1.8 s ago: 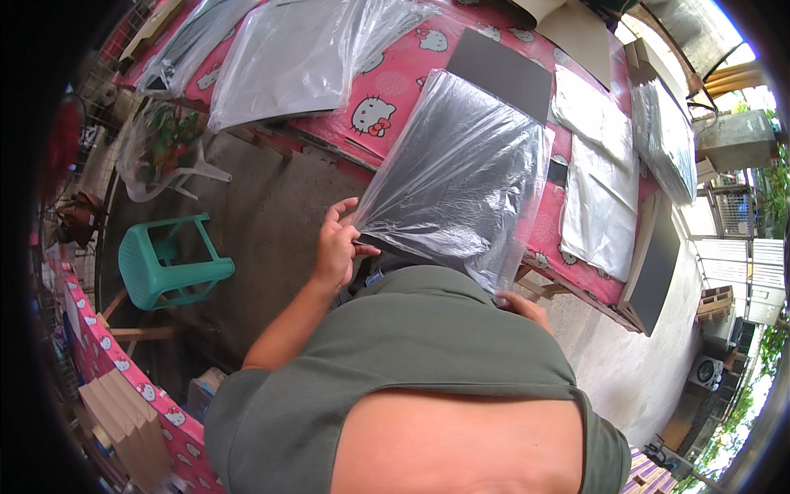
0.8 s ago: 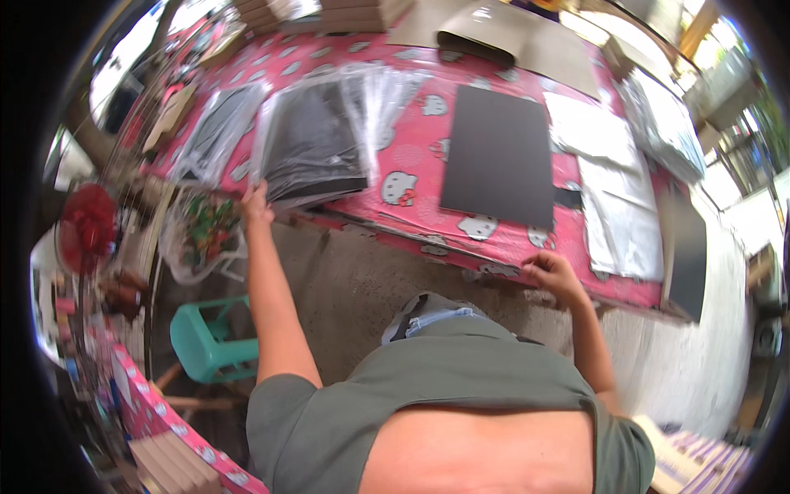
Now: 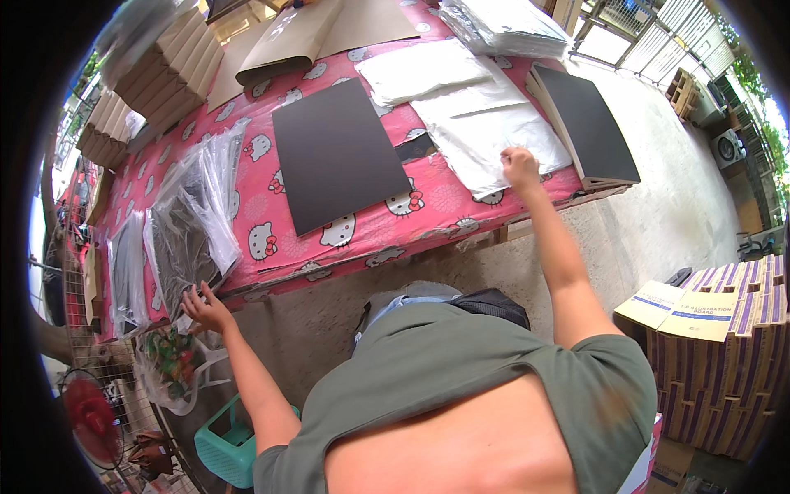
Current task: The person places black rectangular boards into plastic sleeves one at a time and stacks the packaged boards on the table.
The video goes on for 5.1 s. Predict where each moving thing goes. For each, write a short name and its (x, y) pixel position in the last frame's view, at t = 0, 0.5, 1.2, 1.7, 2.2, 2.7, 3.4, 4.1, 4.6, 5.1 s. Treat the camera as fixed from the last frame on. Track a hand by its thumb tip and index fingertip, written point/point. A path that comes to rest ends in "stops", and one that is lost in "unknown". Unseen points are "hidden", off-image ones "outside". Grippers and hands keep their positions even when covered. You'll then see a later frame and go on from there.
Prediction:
clear plastic sleeve: (491, 133) (491, 134) (495, 135) (494, 134) (492, 133) (493, 127) (374, 178) (328, 233) (372, 240) (365, 258)
left hand: (204, 282)/(194, 284) (257, 241)/(251, 238) (461, 197)/(469, 174) (468, 197)/(464, 173) (480, 178)/(476, 150) (478, 160)/(453, 119) (302, 180)/(307, 174) (253, 222)/(261, 217) (297, 219)/(307, 223) (244, 249)/(270, 237)
right hand: (501, 161)/(503, 154) (493, 141)/(500, 137) (481, 151)/(484, 143) (484, 147)/(484, 144) (487, 144)/(486, 144) (490, 98)/(486, 100) (388, 154)/(385, 140) (300, 175)/(317, 177) (329, 153)/(330, 154) (404, 235)/(404, 244)

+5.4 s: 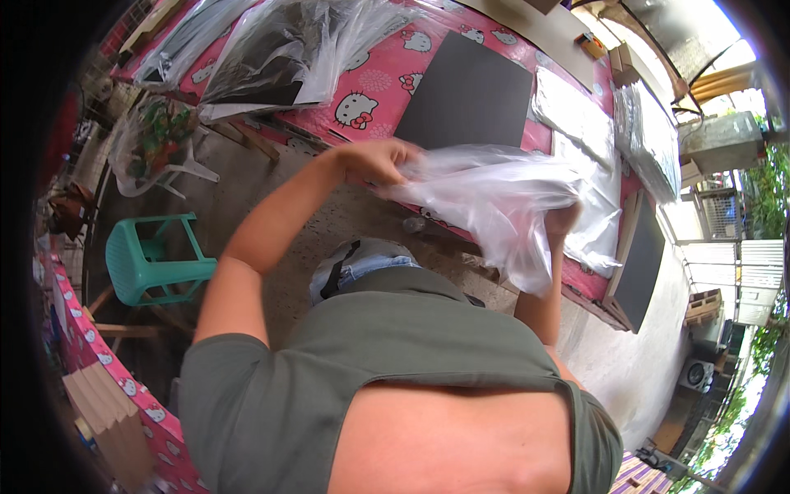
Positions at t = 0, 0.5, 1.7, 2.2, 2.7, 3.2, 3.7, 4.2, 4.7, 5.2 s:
black and white rectangular board: (469, 101) (469, 101) (506, 138) (515, 52) (454, 156) (445, 176) (420, 162) (514, 73) (530, 67) (527, 66)
clear plastic sleeve: (494, 200) (480, 191) (510, 128) (513, 47) (464, 113) (446, 163) (423, 156) (520, 67) (544, 57) (538, 59)
left hand: (409, 165)/(419, 167) (405, 153)/(413, 158) (379, 46)/(411, 38) (411, 84)/(406, 82) (415, 159)/(403, 119) (340, 226)/(350, 188) (365, 174)/(365, 167) (412, 102)/(408, 75) outside (477, 13)/outside
right hand: (553, 181)/(533, 180) (561, 191)/(545, 189) (624, 178)/(641, 162) (534, 134)/(528, 133) (508, 175)/(504, 169) (494, 253)/(498, 234) (507, 166)/(517, 156) (585, 118)/(588, 108) (669, 81)/(665, 80) (627, 102)/(635, 94)

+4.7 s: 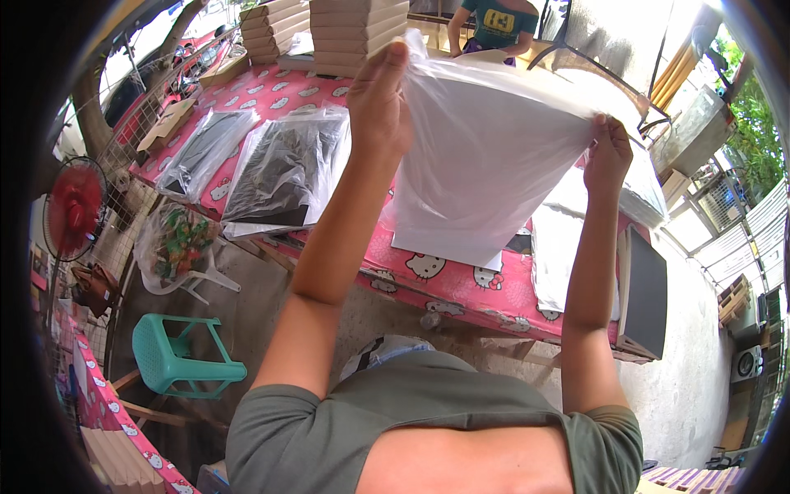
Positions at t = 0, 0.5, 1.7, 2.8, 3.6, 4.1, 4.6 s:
black and white rectangular board: (484, 161) (484, 159) (434, 257) (444, 246) (292, 156) (271, 178) (289, 177)
clear plastic sleeve: (484, 154) (484, 154) (433, 252) (444, 246) (292, 156) (271, 178) (289, 177)
clear plastic sleeve: (558, 259) (558, 259) (558, 259) (558, 259) (558, 259) (558, 259) (586, 267)
left hand: (406, 53)/(405, 48) (427, 132)/(392, 94) (376, 297)/(376, 293) (362, 270)/(360, 264) (237, 180)/(226, 188) (217, 221)/(206, 241) (304, 195)/(295, 191)
right hand: (598, 119)/(596, 121) (571, 158)/(577, 147) (478, 311)/(497, 285) (474, 323)/(481, 305) (416, 298)/(414, 293) (544, 283)/(548, 282) (542, 291)/(540, 283)

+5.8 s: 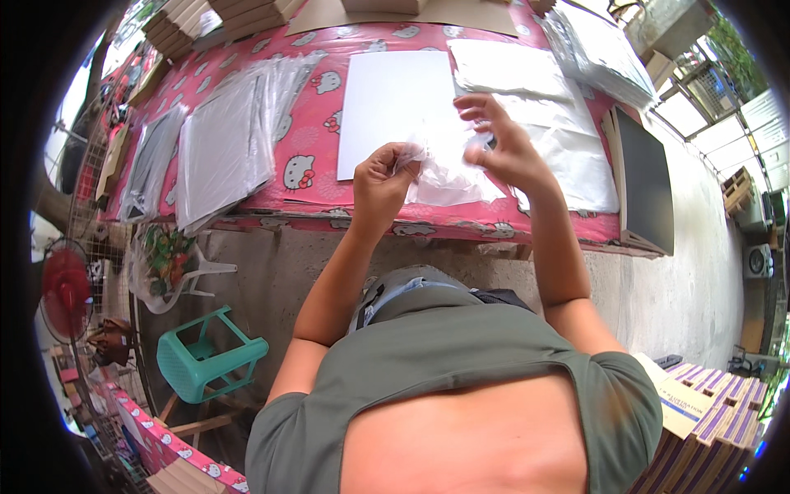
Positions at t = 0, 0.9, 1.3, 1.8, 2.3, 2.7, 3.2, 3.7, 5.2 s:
black and white rectangular board: (395, 109) (395, 109) (395, 109) (395, 109) (395, 109) (395, 109) (395, 109) (395, 109) (384, 63)
clear plastic sleeve: (454, 167) (366, 176) (370, 171) (384, 176) (366, 218) (359, 180) (305, 190) (342, 196) (351, 13)
left hand: (422, 158)/(423, 153) (336, 147)/(345, 140) (335, 146)/(347, 152) (330, 150)/(352, 171) (347, 200)/(366, 204) (280, 160)/(323, 135) (230, 190)/(258, 187) (278, 180)/(306, 184) (253, 47)/(260, 35)
right hand: (449, 159)/(451, 116) (410, 136)/(420, 145) (414, 137)/(426, 142) (421, 129)/(426, 126) (456, 204)/(434, 200) (452, 199)/(435, 191) (452, 207)/(435, 202) (482, 190)/(473, 191) outside/(500, 15)

